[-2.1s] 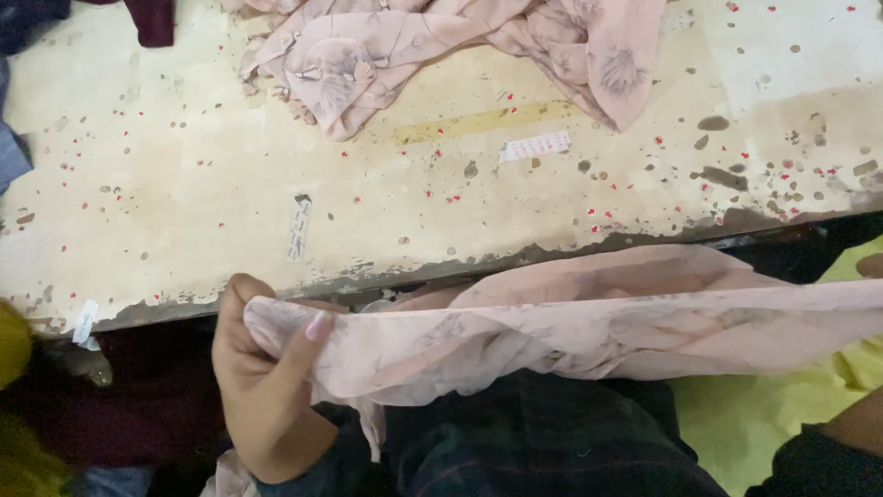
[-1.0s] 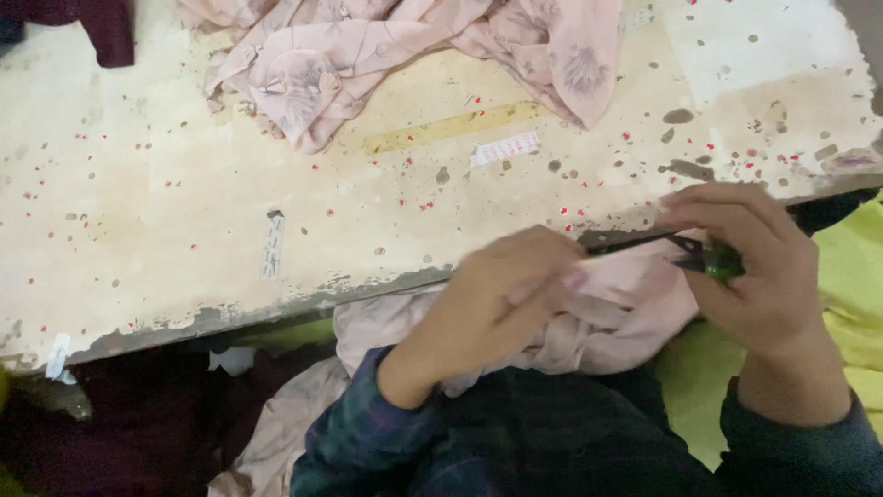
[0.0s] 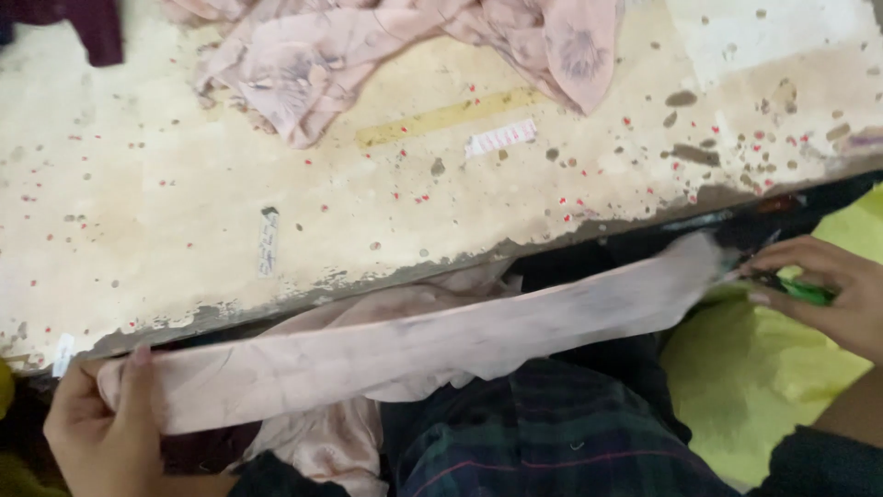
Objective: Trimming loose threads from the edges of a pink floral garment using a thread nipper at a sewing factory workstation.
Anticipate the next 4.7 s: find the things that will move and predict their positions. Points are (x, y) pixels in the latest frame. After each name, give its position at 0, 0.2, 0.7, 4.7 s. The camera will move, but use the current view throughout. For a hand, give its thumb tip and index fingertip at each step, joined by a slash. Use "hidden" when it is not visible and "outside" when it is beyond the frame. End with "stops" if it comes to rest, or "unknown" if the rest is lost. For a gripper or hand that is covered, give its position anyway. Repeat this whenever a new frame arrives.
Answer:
pink floral garment: (428, 338) (444, 341) (495, 326) outside
green-handled thread nipper: (739, 275) (744, 279) (649, 284) outside
left hand: (137, 351)/(130, 398) (181, 387)/(160, 422) (452, 342)/(462, 309) (42, 121)/outside

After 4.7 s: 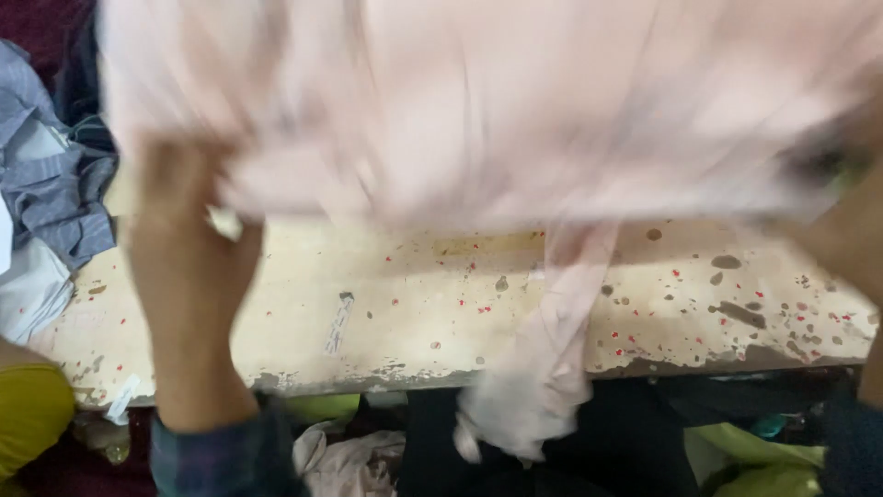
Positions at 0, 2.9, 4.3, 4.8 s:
pink floral garment: (483, 124) (532, 244) stops
pink floral garment: hidden (646, 484) (630, 468) (620, 452)
green-handled thread nipper: (821, 163) hidden (751, 443) (697, 385)
left hand: (237, 212)/(240, 160) (358, 467)/(392, 410) (574, 478)/(601, 476) (586, 445)/(603, 451)

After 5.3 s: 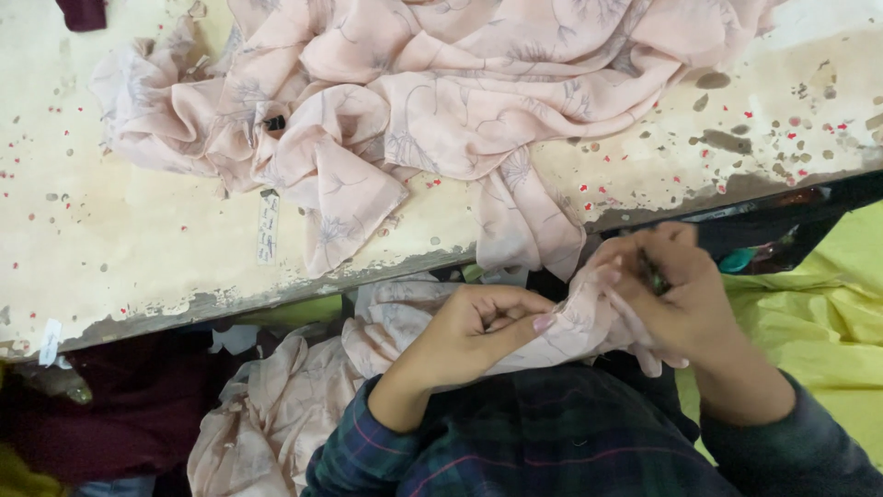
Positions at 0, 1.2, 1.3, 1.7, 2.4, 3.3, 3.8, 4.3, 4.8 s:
pink floral garment: (568, 323) (573, 325) (570, 323) (559, 317) (557, 319) (566, 325) (544, 328) (544, 329) (551, 317)
green-handled thread nipper: (651, 272) (633, 307) (647, 323) (629, 363) (619, 337) (702, 252) (576, 315) (579, 310) (641, 342)
left hand: (548, 324)/(562, 318) (561, 332)/(569, 320) (562, 332)/(556, 319) (547, 326)/(538, 346) (543, 329)/(538, 355) (493, 330)/(496, 339) (504, 322)/(522, 323) (506, 325)/(511, 335) (527, 334)/(524, 357)
right hand: (603, 282)/(598, 266) (596, 313)/(583, 292) (606, 317)/(602, 312) (577, 358)/(576, 321) (609, 342)/(594, 323) (662, 243)/(668, 234) (573, 312)/(577, 299) (593, 301)/(579, 294) (585, 353)/(593, 337)

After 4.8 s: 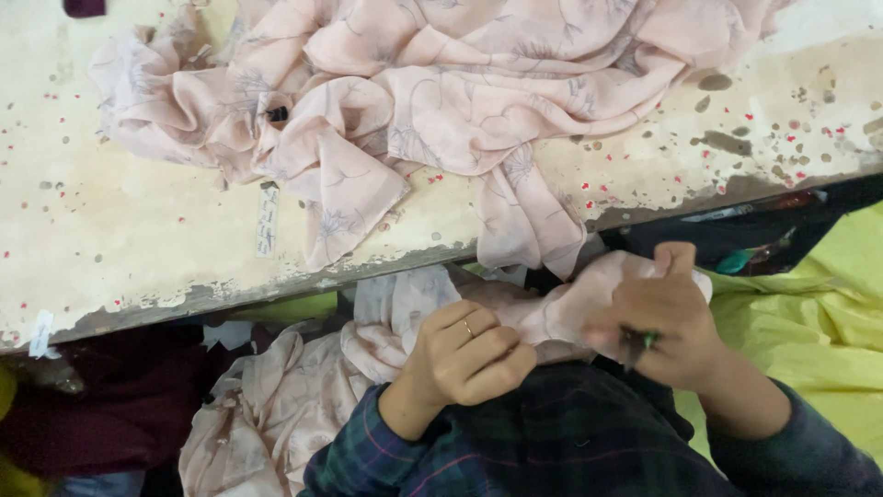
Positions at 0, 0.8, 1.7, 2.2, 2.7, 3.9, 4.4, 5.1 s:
pink floral garment: (549, 315) (539, 317) (529, 311) (521, 324) (562, 332) (539, 346) (537, 327) (533, 329)
green-handled thread nipper: (637, 341) (577, 328) (593, 320) (586, 321) (817, 263) (636, 304) (591, 335) (602, 354)
left hand: (525, 332)/(521, 354) (530, 335)/(524, 359) (461, 361)/(466, 350) (452, 325)/(448, 308) (386, 355)/(389, 367) (552, 351)/(581, 332) (553, 343)/(576, 330) (533, 385)/(506, 430)
right hand: (582, 351)/(589, 335) (570, 328)/(569, 312) (597, 331)/(579, 306) (577, 336)/(573, 303) (780, 263)/(775, 255) (593, 336)/(598, 279) (595, 340)/(589, 313) (599, 371)/(579, 331)

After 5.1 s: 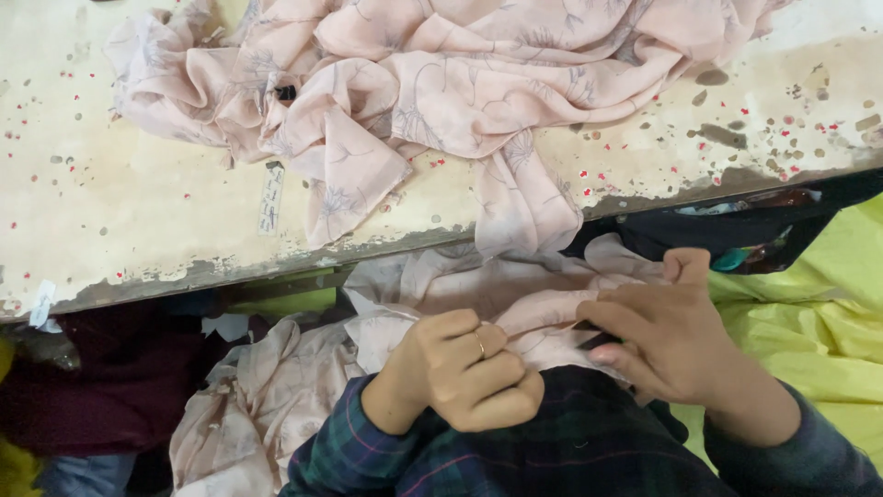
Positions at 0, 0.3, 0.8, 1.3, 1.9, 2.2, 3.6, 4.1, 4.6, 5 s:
pink floral garment: (531, 304) (530, 305) (528, 303) (537, 322) (528, 317) (525, 317) (521, 308) (526, 305) (558, 207) (546, 324)
green-handled thread nipper: (599, 334) (581, 342) (604, 362) (630, 250) (609, 304) (582, 328) (581, 346) (576, 333) (592, 331) (604, 330)
left hand: (529, 352)/(501, 397) (533, 354)/(501, 399) (539, 341)/(520, 355) (476, 307)/(463, 333) (490, 310)/(477, 340) (497, 322)/(493, 347) (511, 356)/(484, 397) (498, 337)/(498, 338) (211, 145)/(277, 122) (249, 309)/(279, 287)
right hand: (596, 349)/(577, 312) (584, 347)/(586, 312) (578, 370)/(571, 331) (606, 259)/(608, 228) (593, 325)/(579, 268) (580, 330)/(567, 319) (572, 360)/(554, 337) (551, 374)/(560, 307) unknown

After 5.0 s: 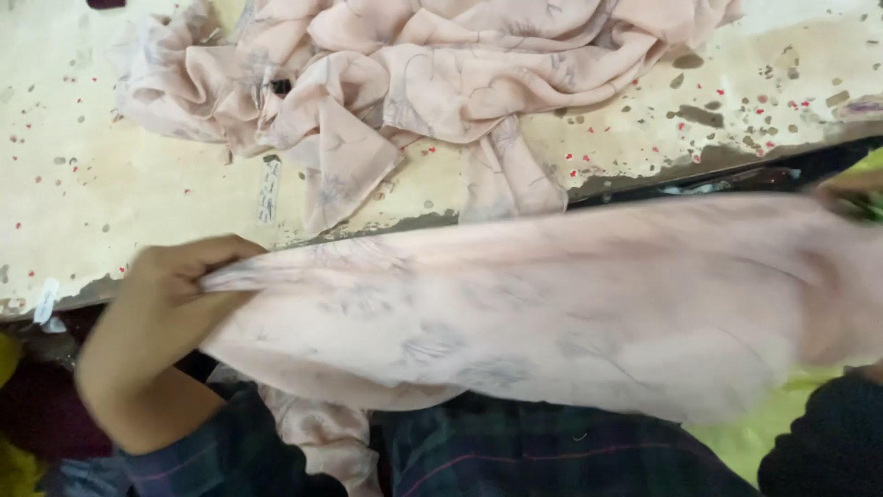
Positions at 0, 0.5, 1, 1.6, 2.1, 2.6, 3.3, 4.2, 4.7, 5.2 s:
pink floral garment: (538, 304) (531, 290) (532, 304) (476, 317) (487, 312) (561, 293) (528, 294) (537, 279) (495, 255) (494, 254)
green-handled thread nipper: (597, 313) (608, 313) (773, 263) (670, 278) (823, 221) (769, 225) (682, 233) (660, 217) (522, 292) (518, 291)
left hand: (249, 295)/(277, 274) (527, 348)/(524, 314) (206, 361)/(230, 375) (120, 353)/(127, 361) (228, 321)/(226, 338) (255, 333)/(266, 306) (409, 301)/(415, 299) (380, 267)/(397, 284) (477, 277)/(479, 286) (475, 270)/(478, 279)

